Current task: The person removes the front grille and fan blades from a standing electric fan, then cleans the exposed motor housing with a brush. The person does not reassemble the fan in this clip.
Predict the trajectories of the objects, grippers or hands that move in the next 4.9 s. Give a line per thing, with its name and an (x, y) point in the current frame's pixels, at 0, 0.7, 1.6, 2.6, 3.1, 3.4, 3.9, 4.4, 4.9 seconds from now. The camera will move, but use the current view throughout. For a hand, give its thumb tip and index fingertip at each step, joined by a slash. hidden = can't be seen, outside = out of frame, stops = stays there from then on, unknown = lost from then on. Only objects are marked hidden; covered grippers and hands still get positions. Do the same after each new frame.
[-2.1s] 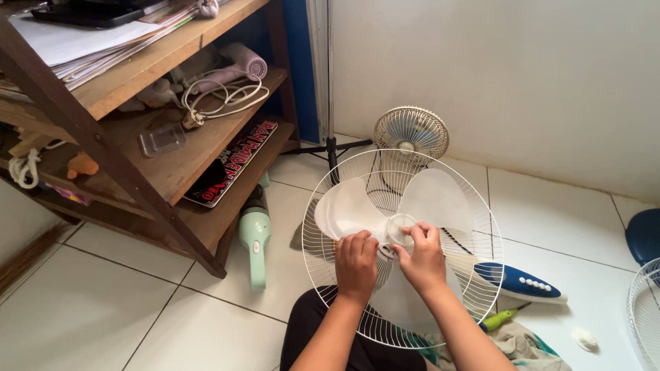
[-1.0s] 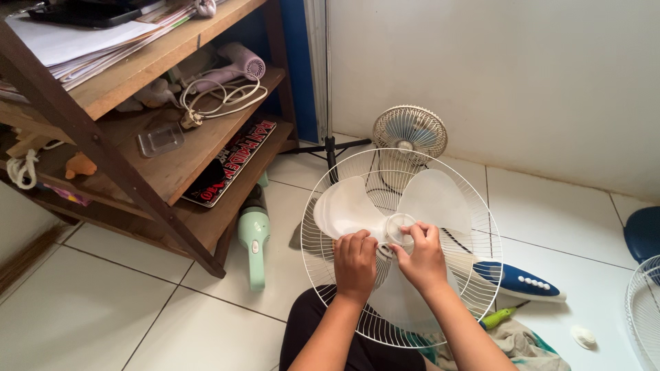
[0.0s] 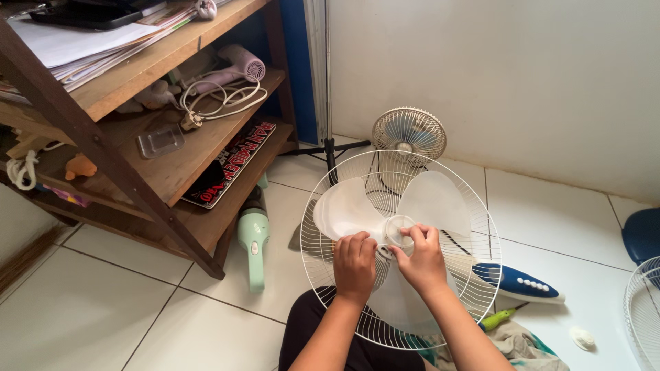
translucent white three-blade fan propeller: (399, 231) (399, 231) (400, 232) (402, 231) (402, 231) (402, 231) (404, 226) (416, 227) (460, 235)
left hand: (375, 246)/(373, 243) (374, 247)/(373, 244) (374, 246)/(373, 244) (377, 247)/(374, 244) (380, 254)/(378, 245) (379, 255)/(378, 247) (382, 255)/(381, 245) (390, 255)/(388, 244) (445, 267)/(443, 251)
right hand: (391, 248)/(405, 232) (391, 249)/(404, 232) (391, 248)/(403, 232) (395, 247)/(407, 231) (396, 252)/(407, 231) (394, 248)/(406, 229) (402, 247)/(406, 227) (410, 249)/(416, 227) (457, 256)/(465, 235)

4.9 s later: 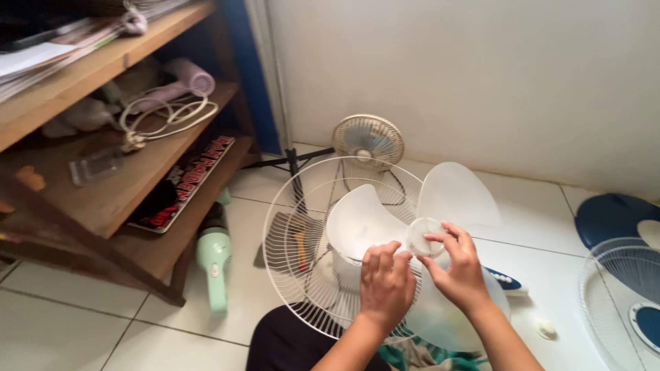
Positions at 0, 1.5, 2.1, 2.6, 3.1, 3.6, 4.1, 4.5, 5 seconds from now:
translucent white three-blade fan propeller: (426, 237) (627, 313) (612, 331) stops
left hand: (410, 271)/(407, 254) (622, 304)/(631, 283) (619, 274)/(625, 257) (542, 232)/(541, 213) (410, 245)/(398, 226) (350, 256)/(336, 233) (355, 260)/(335, 238) (353, 265)/(333, 243) (343, 273)/(332, 245)
right hand: (423, 258)/(429, 236) (629, 303)/(657, 310) (634, 285)/(659, 287) (549, 241)/(553, 228) (417, 245)/(423, 220) (388, 282)/(388, 257) (385, 289)/(383, 262) (361, 264)/(369, 237) (344, 260)/(358, 230)

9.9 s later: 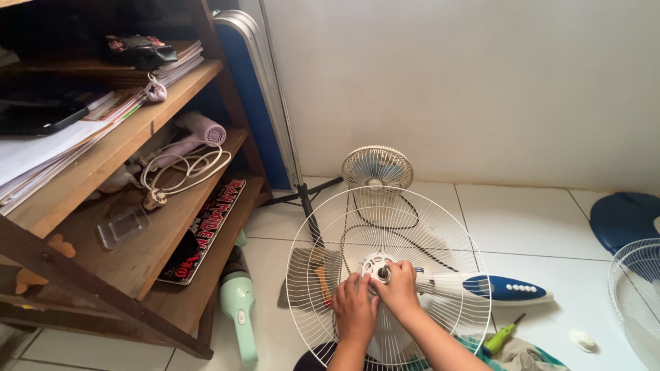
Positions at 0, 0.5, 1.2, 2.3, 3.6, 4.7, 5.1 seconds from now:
right hand: (372, 281)/(387, 261) (376, 286)/(385, 265) (382, 290)/(376, 265) (373, 283)/(389, 266) (385, 290)/(377, 266) stops

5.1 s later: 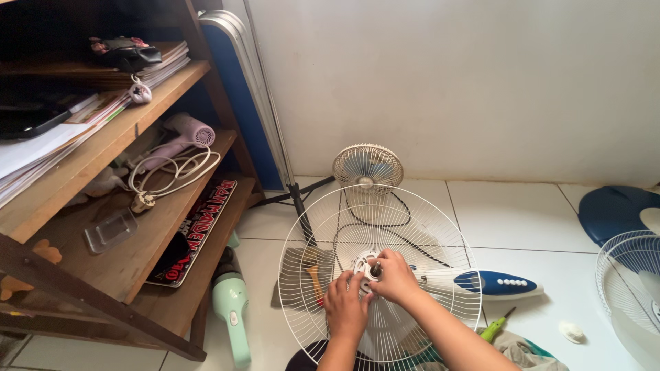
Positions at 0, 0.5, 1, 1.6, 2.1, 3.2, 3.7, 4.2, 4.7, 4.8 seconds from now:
right hand: (372, 285)/(371, 263) (374, 284)/(370, 263) (377, 285)/(368, 265) (379, 285)/(367, 266) (374, 288)/(365, 268) (373, 284)/(371, 259) (379, 297)/(386, 266) stops

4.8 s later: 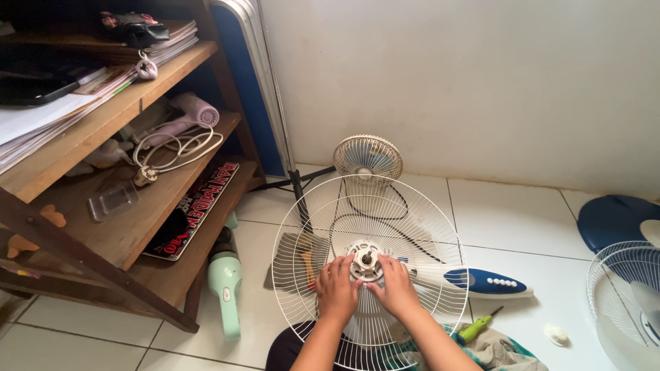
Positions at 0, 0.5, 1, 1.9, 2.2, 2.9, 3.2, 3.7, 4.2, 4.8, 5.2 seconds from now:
left hand: (361, 282)/(351, 256) (362, 283)/(355, 263) (362, 283)/(354, 267) (362, 283)/(353, 260) (361, 284)/(354, 265) (362, 284)/(363, 274) (361, 284)/(362, 274) (362, 283)/(350, 264) stops
right hand: (368, 287)/(381, 254) (368, 287)/(382, 255) (368, 288)/(377, 254) (368, 289)/(376, 254) (367, 288)/(381, 255) (369, 288)/(375, 269) (368, 288)/(375, 271) (367, 288)/(379, 261) (369, 286)/(378, 253) (369, 273)/(376, 251) (379, 264)/(380, 252)

